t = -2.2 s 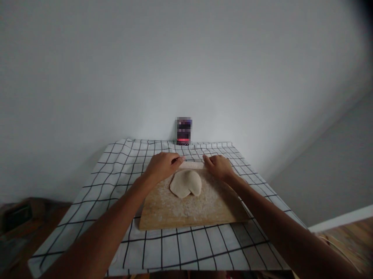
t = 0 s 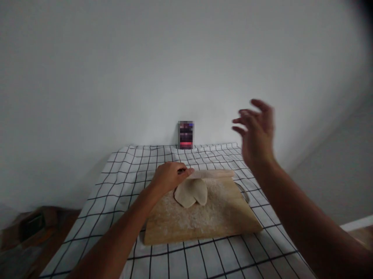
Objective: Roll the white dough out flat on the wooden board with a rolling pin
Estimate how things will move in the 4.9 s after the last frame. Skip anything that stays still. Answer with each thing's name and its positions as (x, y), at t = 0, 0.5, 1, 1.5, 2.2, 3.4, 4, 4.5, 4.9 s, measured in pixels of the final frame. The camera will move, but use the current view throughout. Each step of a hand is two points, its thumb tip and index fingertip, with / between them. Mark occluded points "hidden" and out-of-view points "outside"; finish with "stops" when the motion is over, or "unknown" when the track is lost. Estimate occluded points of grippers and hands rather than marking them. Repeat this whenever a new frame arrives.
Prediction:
wooden rolling pin: (199, 174) (192, 175) (191, 174) (197, 173) (197, 174) (197, 174) (202, 187) (200, 191) (203, 197)
left hand: (192, 169)/(186, 176) (191, 170)/(185, 177) (190, 170)/(184, 178) (192, 170)/(186, 178) (192, 170)/(187, 178) (192, 170)/(187, 177) (192, 175)/(182, 188) (183, 181)/(189, 175) (187, 185)/(189, 173)
right hand: (233, 117)/(234, 107) (177, 135)/(194, 128) (179, 134)/(192, 130) (197, 129)/(195, 132) (191, 130)/(191, 134) unknown

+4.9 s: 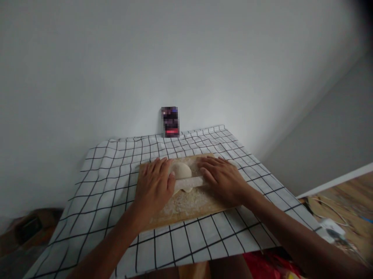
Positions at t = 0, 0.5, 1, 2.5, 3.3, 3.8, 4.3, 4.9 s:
wooden rolling pin: (188, 183) (188, 188) (189, 188) (190, 197) (185, 182) (185, 187) (186, 198) (186, 202)
left hand: (171, 174)/(173, 162) (172, 178)/(172, 164) (175, 179)/(172, 163) (179, 197)/(171, 173) (178, 157)/(177, 149) (178, 164)/(175, 154) (175, 181)/(171, 162) (177, 174)/(176, 164)
right hand: (202, 170)/(196, 166) (204, 179)/(199, 173) (203, 176)/(198, 171) (200, 198)/(200, 183) (199, 187)/(206, 190) (201, 193)/(199, 179) (202, 208)/(199, 192) (199, 208)/(204, 199)

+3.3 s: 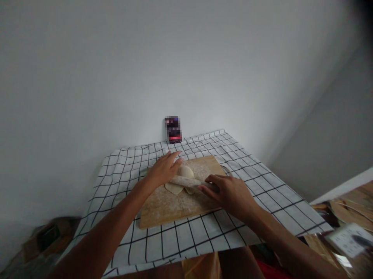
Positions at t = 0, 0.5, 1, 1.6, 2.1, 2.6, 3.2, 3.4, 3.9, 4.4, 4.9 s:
wooden rolling pin: (188, 182) (188, 186) (189, 196) (189, 200) (191, 202) (189, 179) (184, 176) (185, 176) (187, 180) (186, 183) (187, 185)
left hand: (181, 160)/(180, 153) (181, 166)/(178, 157) (178, 181)/(174, 165) (180, 175)/(179, 166) (190, 186)/(193, 169) (173, 173)/(174, 174) (164, 170)/(169, 171) (166, 170)/(172, 167) (169, 172)/(175, 168) (168, 176)/(173, 166) (170, 178)/(172, 167)
right hand: (201, 185)/(207, 189) (202, 190)/(200, 179) (204, 204)/(200, 190) (201, 204)/(206, 196) (200, 207)/(206, 197) (205, 184)/(214, 184) (195, 167)/(207, 177) (199, 164)/(207, 175) (201, 170)/(209, 180) (202, 173)/(207, 181) (202, 176)/(202, 179)

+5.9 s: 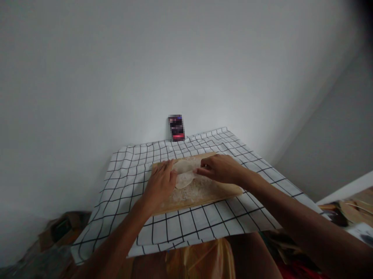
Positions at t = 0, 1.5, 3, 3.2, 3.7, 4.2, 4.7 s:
wooden rolling pin: (188, 167) (186, 167) (194, 189) (194, 192) (190, 180) (189, 171) (191, 169)
white dough: (184, 177) (183, 177) (187, 169) (188, 169) (184, 171) (184, 178) (184, 177)
left hand: (174, 170)/(175, 162) (172, 171)/(173, 163) (189, 173)/(183, 166) (193, 177)/(188, 168) (175, 170)/(179, 170) (171, 164)/(177, 160) (176, 162)/(178, 156)
right hand: (195, 170)/(205, 172) (193, 165)/(204, 169) (199, 194)/(206, 187) (199, 197)/(206, 188) (200, 186)/(211, 187) (198, 160)/(215, 170) (202, 156)/(204, 163)

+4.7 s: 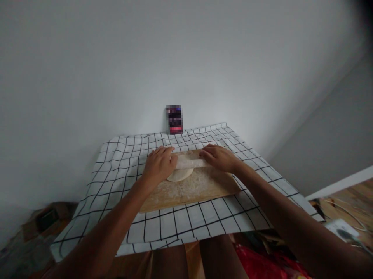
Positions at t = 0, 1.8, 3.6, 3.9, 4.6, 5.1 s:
left hand: (172, 155)/(175, 149) (174, 151)/(175, 146) (174, 146)/(174, 144) unknown
right hand: (201, 151)/(202, 158) (200, 147)/(202, 154) (200, 144)/(199, 149) (200, 146)/(201, 152) (203, 155)/(201, 157) (204, 160)/(203, 164)

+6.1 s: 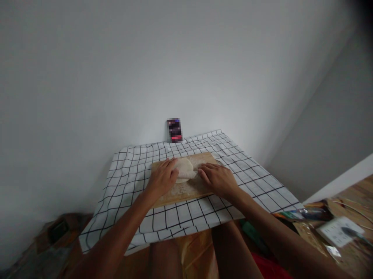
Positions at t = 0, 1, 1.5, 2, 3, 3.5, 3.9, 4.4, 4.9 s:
wooden rolling pin: (187, 174) (188, 163) (189, 161) (188, 161) (189, 163) stops
left hand: (176, 169)/(178, 160) (176, 153)/(180, 153) unknown
right hand: (199, 170)/(199, 174) (196, 151)/(199, 157) (195, 149)/(198, 154) (196, 148)/(199, 150) (197, 149)/(200, 153) stops

